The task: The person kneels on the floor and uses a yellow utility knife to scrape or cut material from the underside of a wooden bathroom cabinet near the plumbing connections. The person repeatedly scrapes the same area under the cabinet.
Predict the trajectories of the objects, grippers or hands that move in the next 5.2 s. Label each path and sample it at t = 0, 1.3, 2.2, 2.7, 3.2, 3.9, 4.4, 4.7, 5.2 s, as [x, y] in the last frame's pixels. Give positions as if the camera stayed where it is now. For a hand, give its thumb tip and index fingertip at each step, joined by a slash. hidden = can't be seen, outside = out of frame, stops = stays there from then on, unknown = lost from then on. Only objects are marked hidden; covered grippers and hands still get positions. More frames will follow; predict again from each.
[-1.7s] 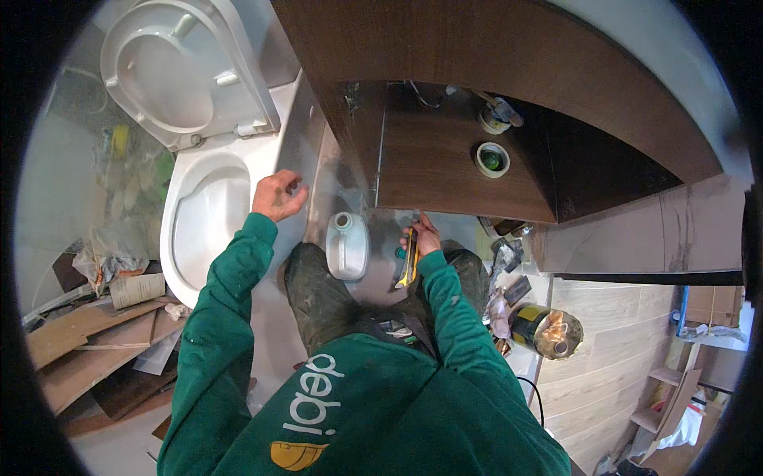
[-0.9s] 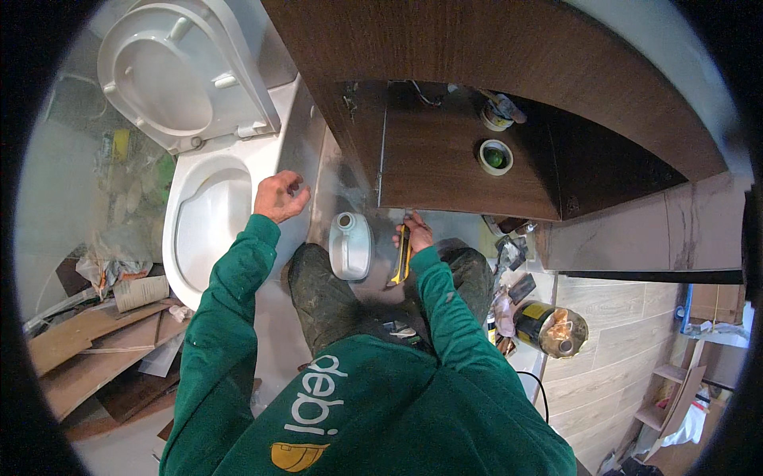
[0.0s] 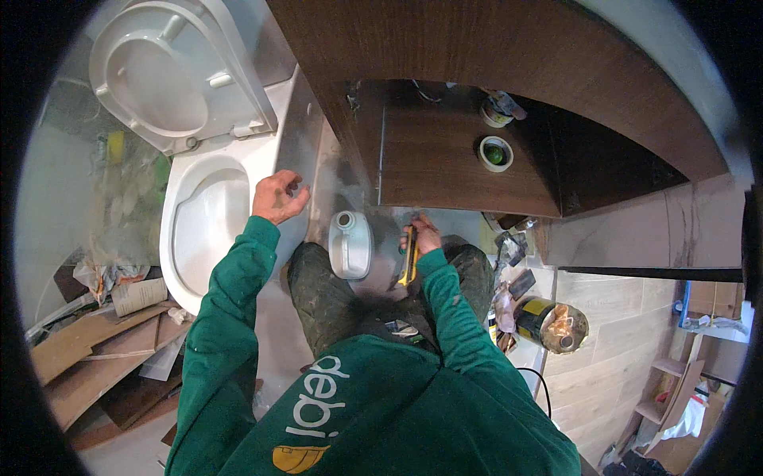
yellow utility knife: [409, 256] [398, 258] [398, 253] [405, 251] [451, 233] [469, 239] [497, 232] [517, 235] [519, 239]
right hand: [414, 220]/[415, 213] [402, 222]/[403, 215] [398, 217]/[401, 209] [416, 219]/[409, 214] [479, 218]/[476, 212] [498, 225]/[496, 217] [526, 225]/[525, 215] [545, 230]/[544, 220] [546, 232]/[545, 222]

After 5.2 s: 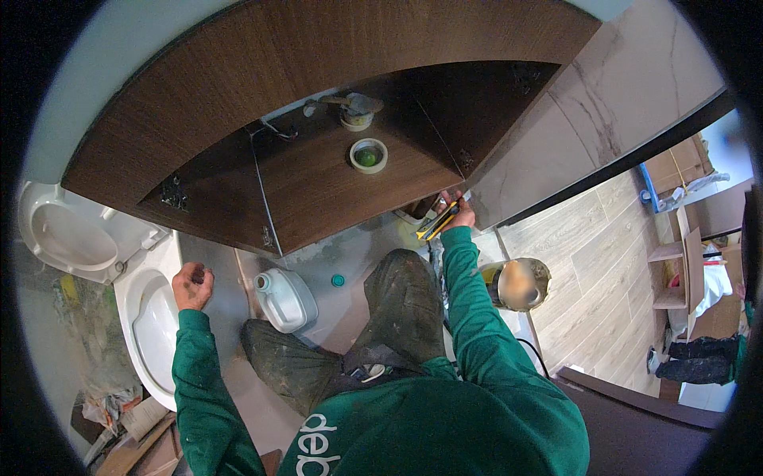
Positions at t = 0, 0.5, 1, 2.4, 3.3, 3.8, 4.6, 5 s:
yellow utility knife: [440, 220] [446, 230] [432, 237] [429, 240] [431, 239] [431, 239] [427, 240] [425, 243]
right hand: [464, 200]/[458, 192] [452, 201]/[453, 194] [430, 201]/[426, 195] [425, 204]/[421, 199] [427, 205]/[424, 198] [427, 205]/[424, 198] [423, 205]/[420, 201] [421, 206]/[417, 203]

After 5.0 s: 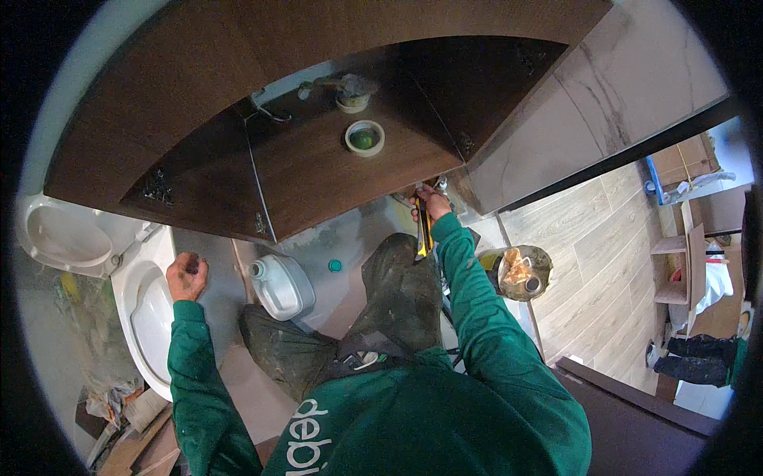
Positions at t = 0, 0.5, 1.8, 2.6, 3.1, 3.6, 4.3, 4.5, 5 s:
yellow utility knife: [423, 227] [426, 227] [408, 215] [384, 224] [398, 215] [417, 216] [437, 217] [442, 219] [433, 224]
right hand: [419, 190]/[416, 187] [422, 192]/[419, 186] [432, 191]/[425, 185] [403, 200]/[398, 198] [417, 186]/[408, 183] [443, 189]/[433, 181] [441, 187]/[436, 184] [444, 188]/[440, 182] [429, 190]/[426, 182]

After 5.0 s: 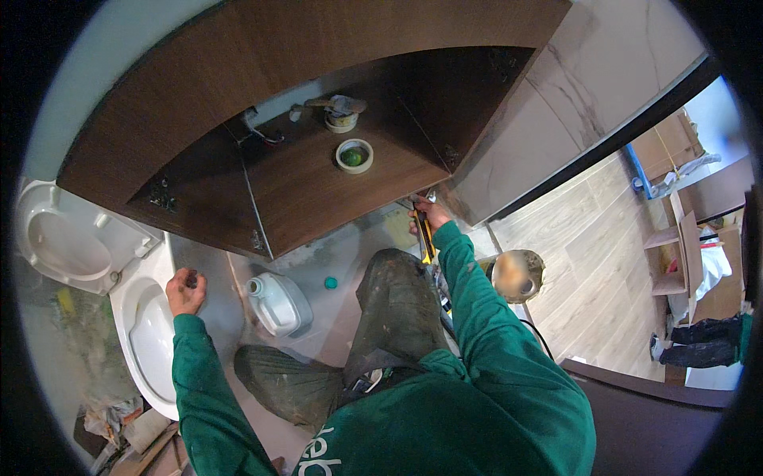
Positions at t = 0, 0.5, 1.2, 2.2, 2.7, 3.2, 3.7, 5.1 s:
yellow utility knife: [424, 237] [425, 232] [423, 235] [419, 236] [414, 240] [419, 235] [422, 237] [401, 236]
right hand: [418, 204]/[416, 197] [421, 201]/[420, 194] [419, 203]/[417, 198] [416, 203]/[414, 196] [410, 207]/[408, 204] [413, 202]/[412, 200] [415, 206]/[413, 201] [394, 206]/[394, 205]

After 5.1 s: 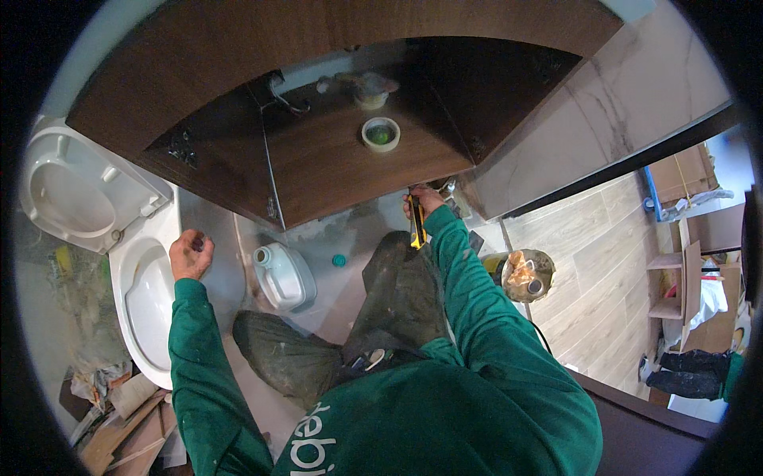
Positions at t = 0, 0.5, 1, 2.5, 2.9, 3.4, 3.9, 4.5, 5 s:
yellow utility knife: [416, 221] [429, 223] [425, 226] [424, 266] [423, 296] [383, 329] [413, 261] [386, 222] [400, 223]
left hand: [207, 240]/[200, 237] [206, 239]/[200, 237] [206, 239]/[201, 237] [211, 242]/[203, 239] [210, 233]/[203, 228] [338, 307]/[336, 294] [249, 300]/[245, 293] [210, 260]/[203, 255] [211, 257]/[203, 254]
right hand: [413, 190]/[412, 189] [426, 191]/[425, 190] [420, 195]/[417, 192] [405, 232]/[395, 221] [407, 255]/[375, 242] [349, 301]/[348, 310] [400, 225]/[390, 226] [414, 199]/[404, 193] [423, 199]/[415, 193]

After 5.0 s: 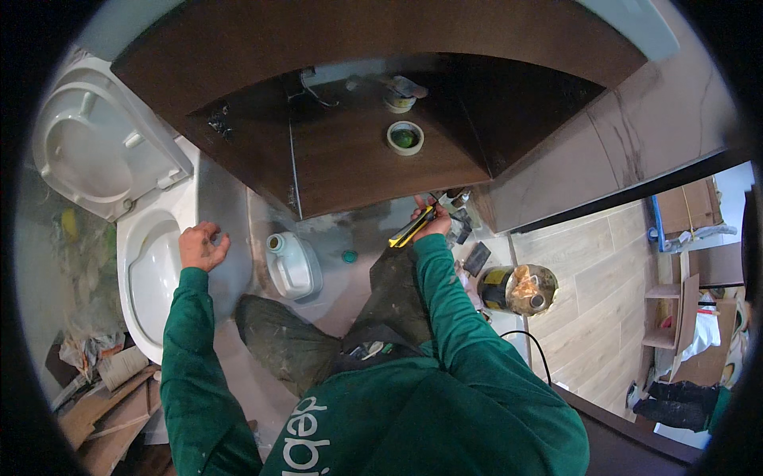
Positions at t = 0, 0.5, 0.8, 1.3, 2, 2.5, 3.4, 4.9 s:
yellow utility knife: [412, 226] [429, 234] stops

